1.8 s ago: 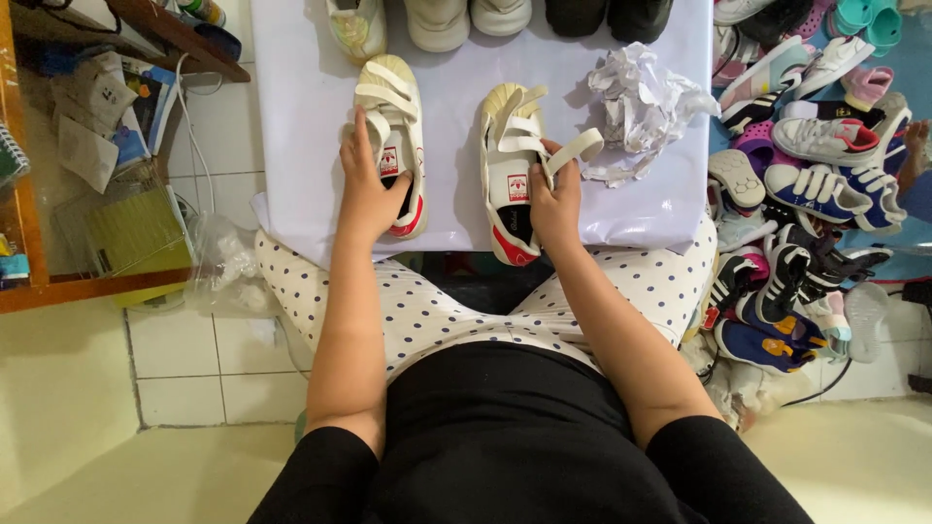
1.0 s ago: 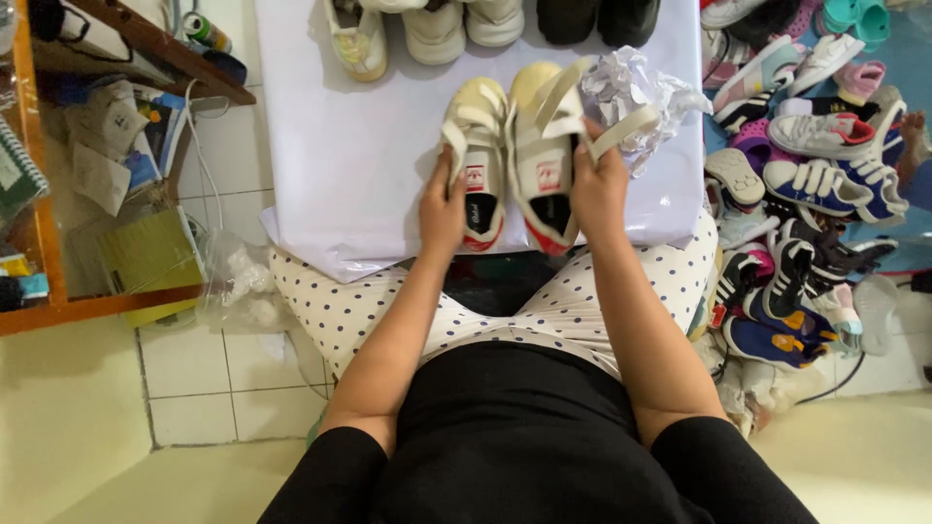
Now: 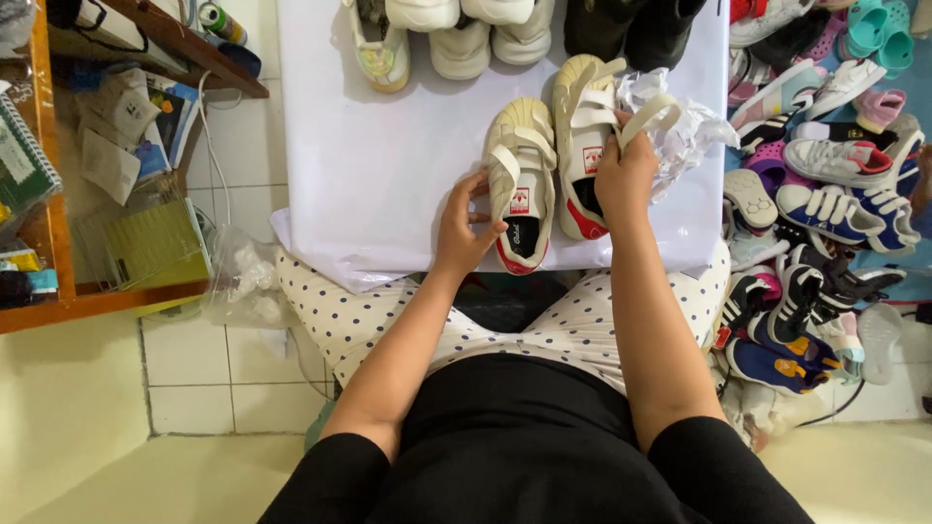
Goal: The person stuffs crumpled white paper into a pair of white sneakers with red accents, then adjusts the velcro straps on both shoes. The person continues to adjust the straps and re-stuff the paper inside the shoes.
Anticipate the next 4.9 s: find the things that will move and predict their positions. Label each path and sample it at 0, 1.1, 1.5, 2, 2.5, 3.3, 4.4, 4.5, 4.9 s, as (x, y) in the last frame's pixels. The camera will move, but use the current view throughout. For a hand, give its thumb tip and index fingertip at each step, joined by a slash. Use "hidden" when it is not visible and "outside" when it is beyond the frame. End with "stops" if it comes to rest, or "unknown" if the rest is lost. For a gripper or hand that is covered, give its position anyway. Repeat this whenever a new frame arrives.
left hand: (512, 222)/(483, 174) (556, 171)/(547, 127) (525, 169)/(536, 151) (529, 170)/(524, 161) (472, 150)/(466, 144) (519, 169)/(534, 130) (455, 143)/(444, 146) (456, 144)/(443, 145) (488, 151)/(456, 141)
right hand: (614, 142)/(615, 116) (553, 178)/(567, 172) (552, 176)/(566, 176) (552, 180)/(562, 181) (562, 175)/(571, 182) stops

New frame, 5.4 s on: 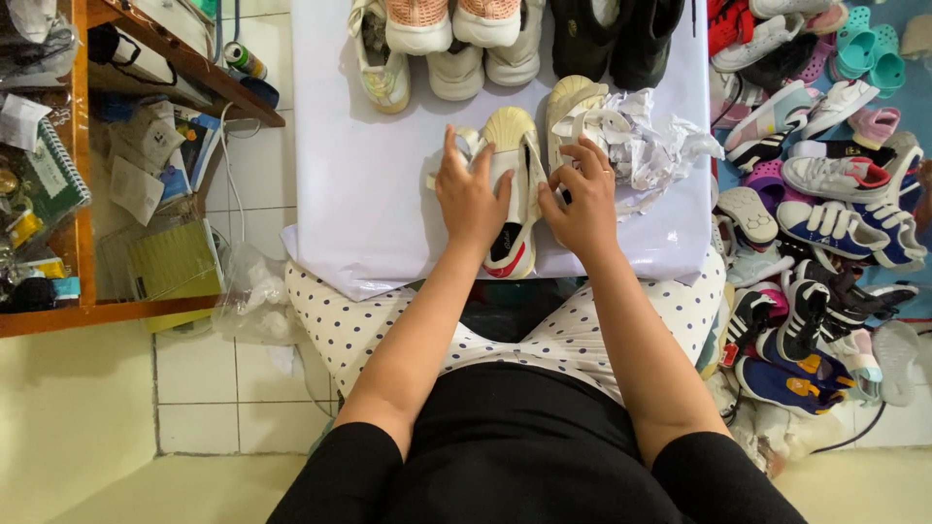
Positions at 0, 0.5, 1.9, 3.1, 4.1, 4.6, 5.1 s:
crumpled white paper wad: (664, 140) (664, 140) (679, 156) (697, 180) (634, 121) (712, 137) (669, 174)
left hand: (509, 173)/(492, 146) (514, 174)/(498, 150) (506, 170)/(484, 148) (503, 168)/(484, 149) (502, 168)/(482, 150) (504, 170)/(486, 152) (509, 214)/(495, 175)
right hand: (542, 185)/(554, 194) (647, 154)/(693, 120) (675, 172)/(715, 142) (698, 153)/(724, 164) (626, 120)/(649, 111) (749, 120)/(718, 120) (707, 157)/(679, 154)

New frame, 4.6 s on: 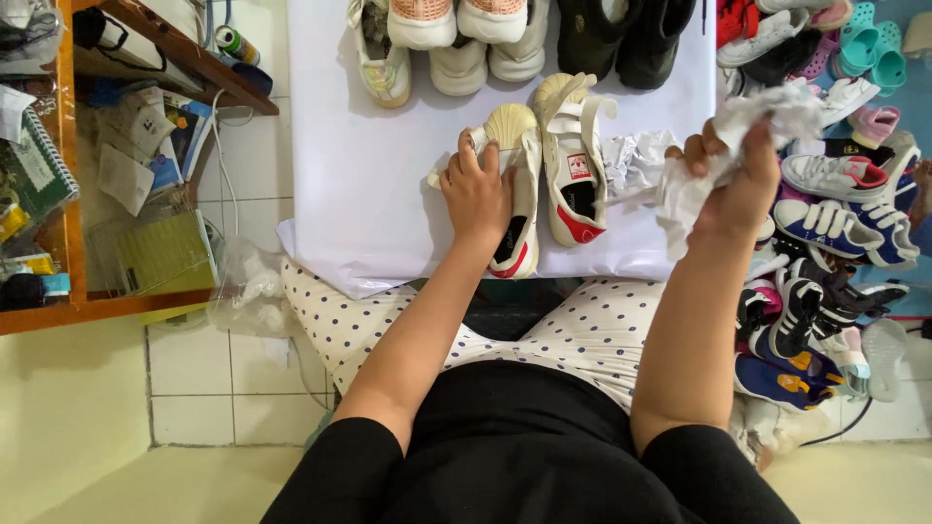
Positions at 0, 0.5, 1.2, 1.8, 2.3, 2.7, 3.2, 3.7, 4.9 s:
white sneaker with red heel: (514, 189) (517, 190) (517, 188) (518, 179) (515, 171) (514, 169) (514, 168) (510, 165) (513, 179)
crumpled white paper wad: (731, 143) (683, 177) (564, 194) (526, 206) (527, 183) (526, 193) (527, 193) hidden hidden
left hand: (510, 167)/(492, 149) (515, 213)/(501, 173) (500, 168)/(489, 159) (517, 183)/(498, 193) (544, 211)/(539, 178) (522, 219)/(522, 192) (527, 215)/(534, 195) (549, 205)/(534, 187) (541, 234)/(537, 224)
right hand: (767, 124)/(734, 122) (722, 161)/(692, 157) (584, 180)/(596, 174) (532, 216)/(540, 189) (537, 197)/(542, 179) (533, 244)/(532, 189) (530, 252)/(526, 244) (521, 248)/(519, 238) (585, 204)/(583, 171)

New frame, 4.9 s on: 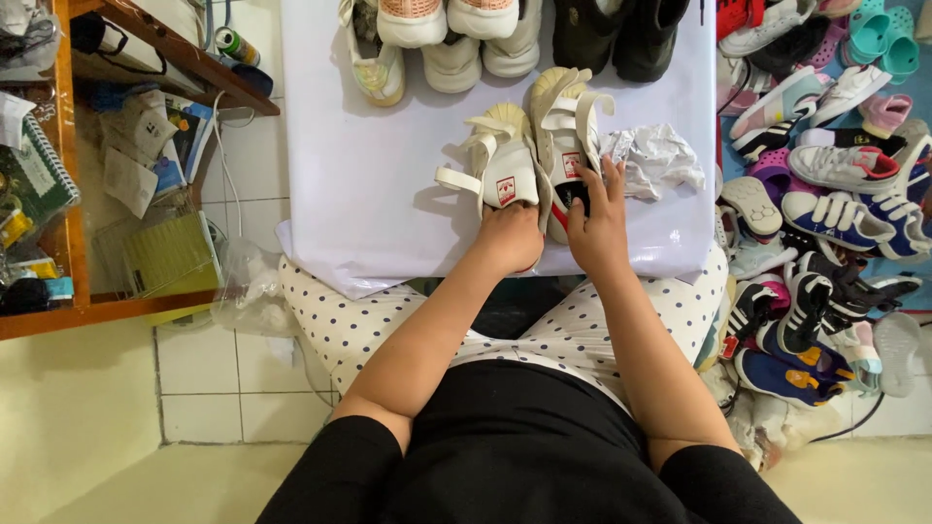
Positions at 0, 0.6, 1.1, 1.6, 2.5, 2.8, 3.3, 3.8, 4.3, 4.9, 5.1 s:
white sneaker with red heel: (507, 178) (434, 172) (436, 176) (448, 182) (474, 183) (473, 180) (461, 181) stops
white sneaker with red heel: (565, 151) (565, 151) (568, 152) (539, 169) (540, 169) (540, 167) (540, 170) (545, 167) (541, 162) stops
crumpled white paper wad: (652, 160) (652, 160) (652, 160) (652, 160) (652, 160) (652, 160) (652, 160) (652, 160) (652, 160) (632, 160) (627, 166)
left hand: (535, 232)/(532, 222) (458, 218)/(454, 201) (459, 218)/(464, 204) (468, 232)/(472, 220) (487, 204)/(488, 172) (487, 219)/(487, 187) (519, 184)/(526, 157) (523, 135)/(519, 126) (513, 126)/(521, 133) stops
right hand: (579, 202)/(576, 168) (578, 211)/(610, 194) (553, 225)/(570, 209) (528, 241)/(541, 225) (523, 237)/(539, 221) (522, 238)/(539, 220) (523, 237)/(540, 218) (522, 236)/(541, 218) (522, 254)/(535, 219) (626, 200)/(632, 139) (633, 190)/(640, 150)

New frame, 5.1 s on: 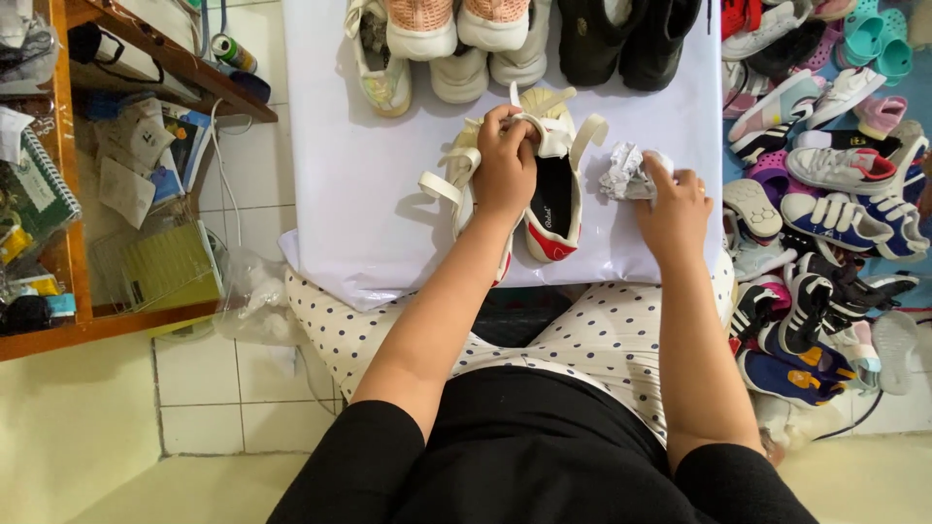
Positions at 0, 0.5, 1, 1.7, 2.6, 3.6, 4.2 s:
crumpled white paper wad: (633, 173) (556, 202) (550, 175) (553, 180) (554, 169) (551, 202) (551, 202)
left hand: (517, 137)/(528, 147) (517, 135)/(529, 147) (512, 134)/(527, 145) (534, 178)/(548, 141) (526, 163)/(549, 142) stops
right hand: (639, 198)/(647, 158) (549, 233)/(569, 209) (549, 201)/(566, 206) (541, 201)/(559, 198) (547, 212)/(539, 175) (534, 295)/(530, 281) (540, 285)/(537, 284)

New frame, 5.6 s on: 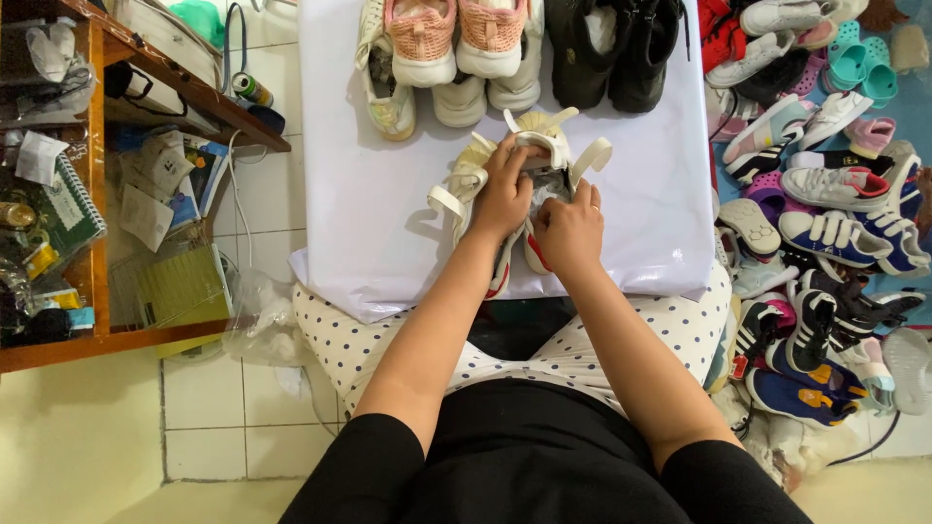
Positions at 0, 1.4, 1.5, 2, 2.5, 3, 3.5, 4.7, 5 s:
left hand: (523, 173)/(540, 156) (519, 174)/(537, 156) (521, 173)/(540, 155) (546, 188)/(545, 179) (534, 184)/(545, 146) (543, 195)/(541, 189) (536, 199)/(525, 170) (549, 217)/(566, 193) (548, 217)/(564, 195)
right hand: (542, 223)/(546, 223) (545, 211)/(548, 187) (544, 211)/(549, 187) (545, 205)/(550, 197) (553, 203)/(551, 195) (568, 209)/(579, 189) (565, 207)/(583, 178) (580, 202)/(579, 182) (580, 199)/(579, 184)

